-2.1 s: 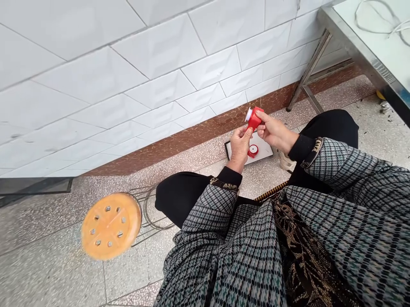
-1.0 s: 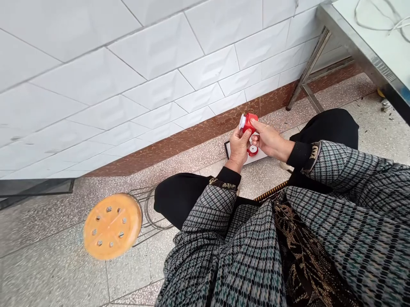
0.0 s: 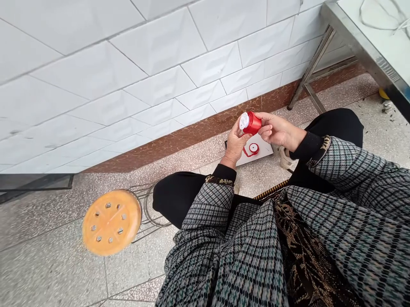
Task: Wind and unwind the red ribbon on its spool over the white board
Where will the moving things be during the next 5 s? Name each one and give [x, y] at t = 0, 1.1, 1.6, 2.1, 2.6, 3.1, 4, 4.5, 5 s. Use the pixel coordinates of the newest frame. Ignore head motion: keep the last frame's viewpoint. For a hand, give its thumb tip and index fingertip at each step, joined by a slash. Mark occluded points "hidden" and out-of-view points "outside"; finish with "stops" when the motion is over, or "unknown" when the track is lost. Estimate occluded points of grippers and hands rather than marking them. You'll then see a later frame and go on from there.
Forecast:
left hand: [255, 130]/[244, 115] [255, 127]/[248, 119] [253, 128]/[244, 118] [255, 126]/[245, 115] [252, 136]/[246, 117] [254, 127]/[250, 124] [252, 131]/[248, 118] [252, 127]/[248, 120] [251, 130]/[244, 116]

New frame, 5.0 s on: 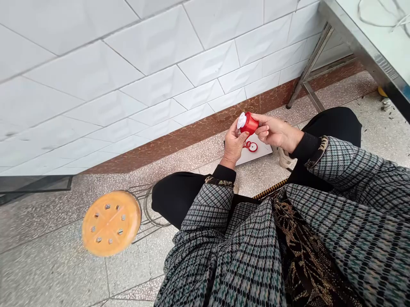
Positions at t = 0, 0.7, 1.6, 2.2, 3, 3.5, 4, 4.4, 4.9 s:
left hand: [249, 130]/[243, 115] [251, 131]/[243, 116] [253, 128]/[249, 120] [254, 126]/[251, 123] [255, 130]/[245, 117] [254, 124]/[250, 124] [253, 128]/[244, 115] [253, 126]/[249, 121] [254, 132]/[243, 115]
right hand: [248, 114]/[251, 116] [249, 115]/[250, 116] [250, 116]/[254, 118] [251, 114]/[255, 116] [250, 116]/[252, 117] [248, 120]/[252, 125] [251, 115]/[252, 117] [247, 119]/[251, 122] [250, 115]/[251, 116]

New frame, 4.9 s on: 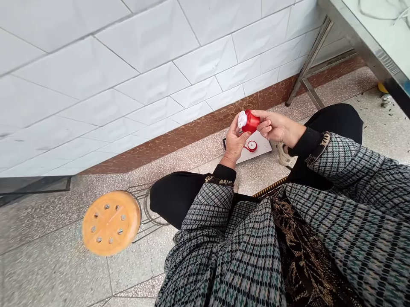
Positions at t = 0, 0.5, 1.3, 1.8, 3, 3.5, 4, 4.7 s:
right hand: [249, 112]/[249, 114] [245, 114]/[250, 119] [247, 114]/[247, 116] [245, 109]/[249, 116] [248, 116]/[248, 117] [243, 114]/[248, 123] [248, 114]/[247, 115] [247, 113]/[248, 117]

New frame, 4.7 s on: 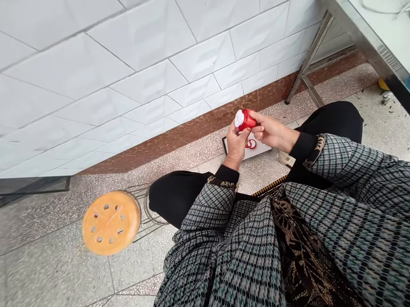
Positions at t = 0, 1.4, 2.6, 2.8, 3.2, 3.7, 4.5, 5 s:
left hand: [249, 126]/[243, 117] [249, 129]/[241, 114] [252, 144]/[242, 112] [251, 140]/[240, 114] [247, 124]/[241, 113] [250, 131]/[240, 110] stops

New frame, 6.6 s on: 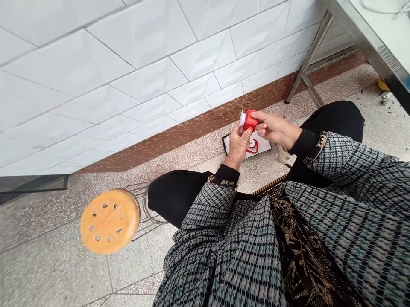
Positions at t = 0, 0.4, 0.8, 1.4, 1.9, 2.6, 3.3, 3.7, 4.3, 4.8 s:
white spool wound with red ribbon: [249, 119] [249, 120] [247, 123] [253, 110] [248, 104] [218, 78] [221, 83] [223, 91] [230, 107] [238, 93]
left hand: [252, 126]/[248, 120] [254, 129]/[245, 113] [253, 127]/[244, 116] [250, 127]/[248, 128] [251, 118]/[247, 121] [219, 90]/[217, 93] [220, 93]/[222, 104] [222, 104]/[219, 111] [229, 118]/[222, 96] [229, 111]/[227, 115]
right hand: [249, 114]/[250, 113] [250, 114]/[250, 113] [245, 116]/[249, 118] [251, 105]/[259, 107] [244, 103]/[250, 108] [217, 76]/[221, 78] [222, 78]/[224, 78] [225, 83]/[227, 80] [232, 96]/[232, 94] [241, 85]/[244, 82]

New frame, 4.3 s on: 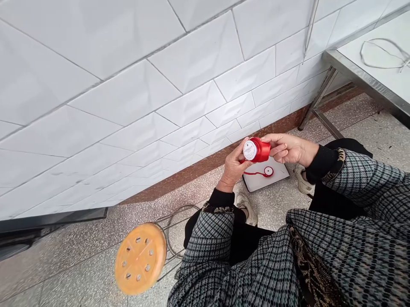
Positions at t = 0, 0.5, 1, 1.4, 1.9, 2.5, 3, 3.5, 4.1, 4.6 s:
white spool wound with red ribbon: [257, 150] [262, 138] [259, 136] [258, 133] [258, 135] [257, 139] [258, 141] [258, 140] [263, 134] [266, 132]
left hand: [256, 160]/[248, 139] [256, 153]/[253, 155] [259, 145]/[262, 145] [262, 143]/[259, 146] [262, 142]/[260, 151] [259, 147]/[248, 135] [262, 152]/[249, 133] [261, 144]/[252, 134] [261, 148]/[260, 155] [260, 148]/[260, 142]
right hand: [258, 141]/[259, 142] [265, 131]/[269, 130] [260, 132]/[266, 136] [256, 132]/[262, 137] [259, 132]/[264, 136] [258, 133]/[262, 132] [259, 136]/[262, 135] [257, 134]/[262, 139] [263, 128]/[268, 128] [265, 124]/[268, 124]

